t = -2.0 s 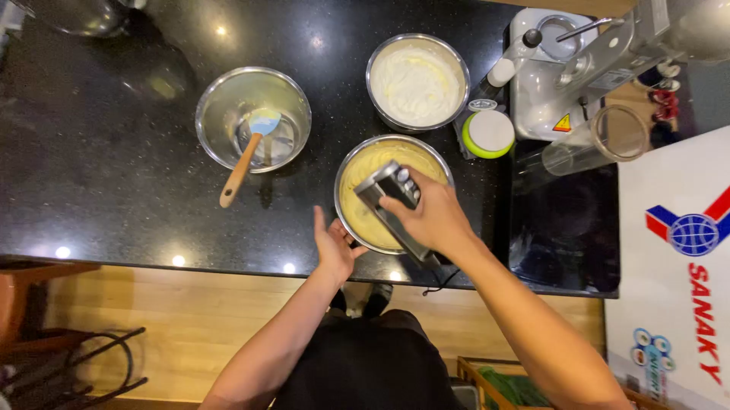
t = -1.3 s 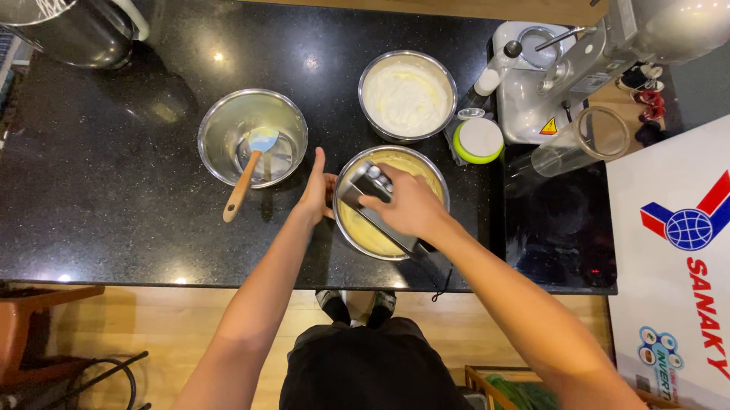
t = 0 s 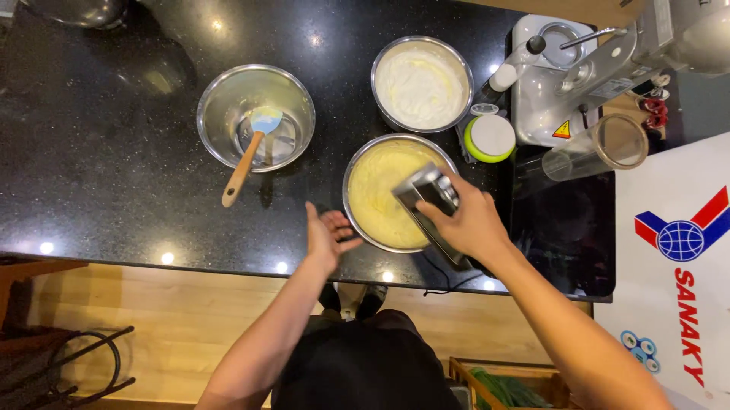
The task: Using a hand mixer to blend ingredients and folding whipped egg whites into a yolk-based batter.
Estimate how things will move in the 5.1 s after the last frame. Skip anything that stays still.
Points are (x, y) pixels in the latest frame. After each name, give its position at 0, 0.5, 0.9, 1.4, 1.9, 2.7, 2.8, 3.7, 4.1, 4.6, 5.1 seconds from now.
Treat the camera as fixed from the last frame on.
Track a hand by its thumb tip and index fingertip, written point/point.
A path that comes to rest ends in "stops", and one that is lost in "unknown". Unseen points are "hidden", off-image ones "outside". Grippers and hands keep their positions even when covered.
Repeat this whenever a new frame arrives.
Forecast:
electric hand mixer: (431, 210) (379, 168) (447, 162) (417, 219) (411, 222) (447, 218) (436, 238) (376, 183) (447, 180) (399, 213) (409, 250)
left hand: (307, 204)/(341, 216) (317, 127)/(360, 163) (287, 169)/(335, 189) (322, 224)/(367, 215) (314, 162)/(344, 180) (288, 193)/(339, 205) (294, 204)/(346, 210) (324, 148)/(358, 179) (296, 169)/(336, 194) (308, 192)/(342, 212) (311, 198)/(346, 216)
right hand: (418, 205)/(437, 165) (366, 164)/(383, 128) (431, 153)/(456, 126) (404, 211)/(416, 183) (394, 224)/(409, 183) (433, 216)/(449, 179) (423, 239)/(447, 198) (362, 186)/(386, 145) (436, 176)/(460, 150) (389, 206)/(410, 173) (395, 248)/(416, 210)

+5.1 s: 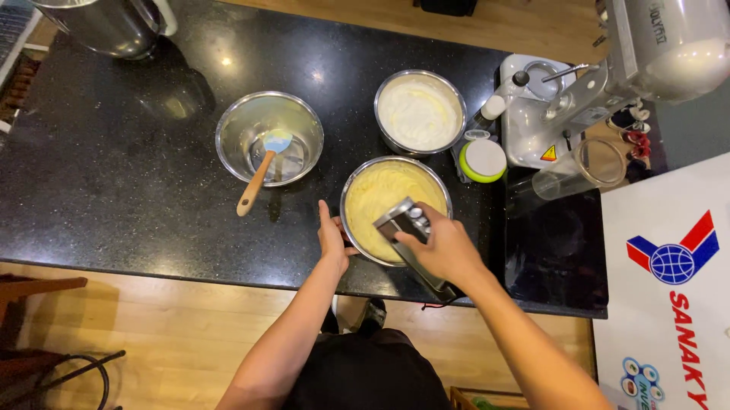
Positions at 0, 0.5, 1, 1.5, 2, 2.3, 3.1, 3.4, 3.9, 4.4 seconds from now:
electric hand mixer: (413, 241) (424, 214) (418, 214) (446, 220) (475, 220) (489, 231) (490, 257) (504, 254) (488, 243) (485, 239)
steel bowl of yellow batter: (396, 211) (397, 213) (397, 213) (397, 213) (397, 213) (397, 213) (400, 227) (377, 227) (369, 214) (358, 218)
left hand: (321, 202)/(353, 219) (329, 201)/(328, 216) (410, 174)/(412, 164) (448, 178)/(448, 171) (428, 186)/(427, 166) (349, 217)/(334, 222) (349, 238)/(366, 242) (315, 240)/(344, 255) (318, 205)/(339, 228) (300, 210)/(317, 229)
right hand: (399, 238)/(419, 205) (414, 212)/(434, 180) (424, 212)/(433, 174) (459, 218)/(466, 203) (502, 227)/(515, 202) (526, 243)/(551, 219) (554, 291)/(546, 282) (568, 289)/(545, 276) (515, 264)/(519, 266) (482, 258)/(503, 258)

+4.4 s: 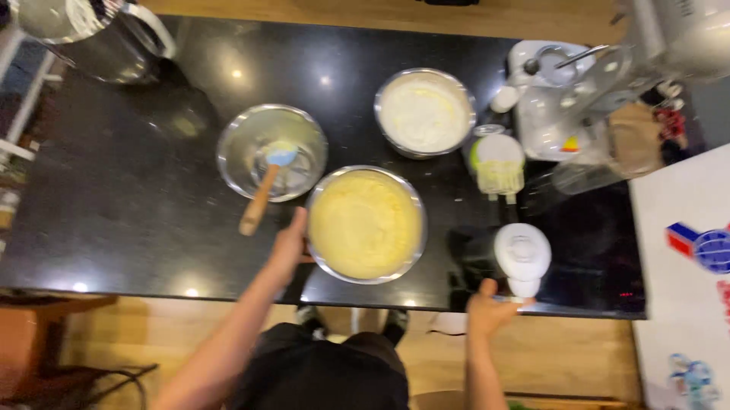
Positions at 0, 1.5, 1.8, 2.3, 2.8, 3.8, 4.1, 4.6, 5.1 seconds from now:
electric hand mixer: (508, 260) (513, 281) stops
steel egg-white bowl: (424, 113) (424, 113) (424, 113) (430, 106) (332, 134) (318, 164) (317, 173) (319, 170) (328, 189)
blue spatula with wooden handle: (267, 184) (430, 176) (488, 204) (470, 156) (389, 101) (386, 129) (340, 171) (357, 195) (396, 236)
left hand: (301, 211)/(320, 231) (298, 115)/(311, 121) (407, 104)/(400, 115) (400, 73)/(390, 84) (282, 92)/(271, 111) (273, 118)/(262, 132) (295, 149)/(278, 156) (307, 179)/(291, 180) (302, 208)/(282, 211)
right hand: (493, 280)/(517, 282) (419, 205)/(402, 214) (483, 235)/(463, 240) (490, 194)/(498, 179) (420, 130)/(409, 112) (421, 173)/(431, 165) (372, 195)/(361, 179) (366, 225)/(379, 223) (394, 263)/(404, 273)

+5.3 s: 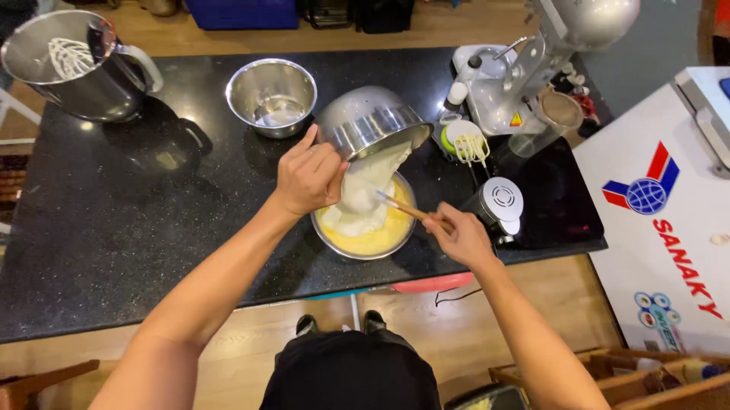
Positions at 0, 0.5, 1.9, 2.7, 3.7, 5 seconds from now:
steel egg-white bowl: (370, 132) (382, 122) (365, 117) (371, 113) (341, 115) (327, 116)
blue spatula with wooden handle: (404, 207) (441, 169) (383, 172) (382, 210) (375, 152) (440, 168)
left hand: (345, 158)/(332, 166) (353, 144)/(340, 152) (313, 111)/(304, 133) (337, 128)/(325, 144) (290, 100)/(283, 120) (281, 109)/(275, 131)
right hand: (425, 222)/(438, 224) (469, 198)/(482, 201) (418, 201)/(424, 198) (410, 229)/(417, 236) (405, 183)/(412, 180) (464, 178)/(475, 180)

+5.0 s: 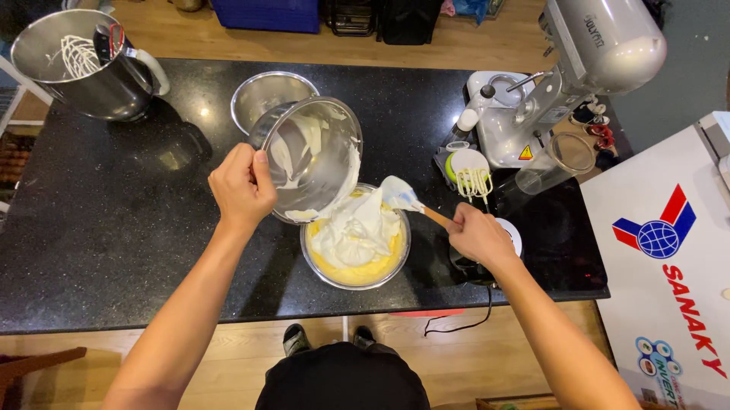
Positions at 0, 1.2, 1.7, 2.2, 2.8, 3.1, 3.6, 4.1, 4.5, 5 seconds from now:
steel egg-white bowl: (308, 159) (328, 147) (344, 162) (325, 137) (329, 155) (329, 145) (307, 170) (327, 170) (345, 155) (309, 128)
blue spatula with wooden handle: (428, 212) (344, 215) (419, 167) (389, 242) (410, 193) (373, 240) (426, 219) (384, 251) (406, 259) (412, 249)
left hand: (261, 149)/(253, 170) (288, 135)/(284, 154) (309, 159)/(300, 175) (286, 140)/(279, 157) (288, 153)/(274, 167) (292, 150)/(280, 164) (243, 147)/(235, 161) (258, 157)/(252, 174) (281, 148)/(278, 164) (241, 99)/(232, 122)
right hand: (451, 225)/(463, 228) (369, 253)/(378, 254) (453, 205)/(465, 204) (415, 270)/(427, 276) (431, 223)/(444, 226) (403, 262)/(417, 262) (455, 250)/(470, 252) (414, 275)/(428, 276) (430, 281)/(443, 283) (433, 277)/(446, 279)

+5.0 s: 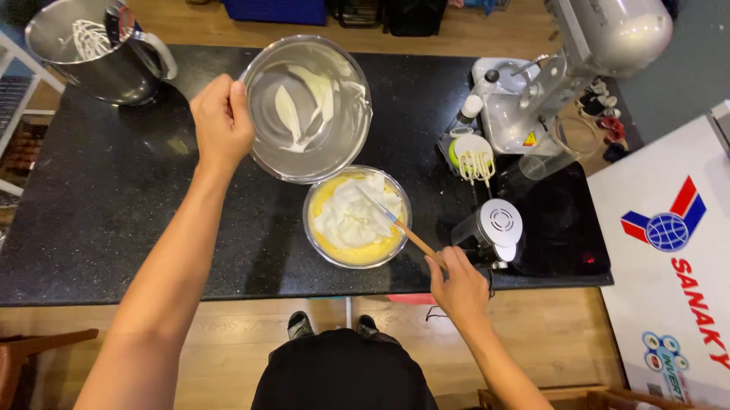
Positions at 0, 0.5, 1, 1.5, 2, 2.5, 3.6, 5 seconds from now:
steel egg-white bowl: (305, 109) (301, 138) (309, 128) (324, 140) (333, 154) (322, 157) (353, 158) (310, 137)
blue spatula with wooden handle: (406, 231) (416, 219) (379, 235) (356, 195) (376, 126) (345, 111) (383, 138) (418, 204)
left hand: (239, 80)/(231, 103) (235, 103)/(226, 125) (244, 108)/(241, 131) (273, 119)/(270, 137) (258, 134)/(260, 152) (267, 135)/(261, 152) (313, 135)/(300, 151) (254, 132)/(251, 154)
right hand: (427, 258)/(439, 260) (442, 245)/(458, 248) (413, 260)/(428, 261) (390, 225)/(397, 222) (407, 154)/(420, 146) (361, 128)/(375, 112) (424, 151)/(425, 153) (436, 242)/(450, 244)

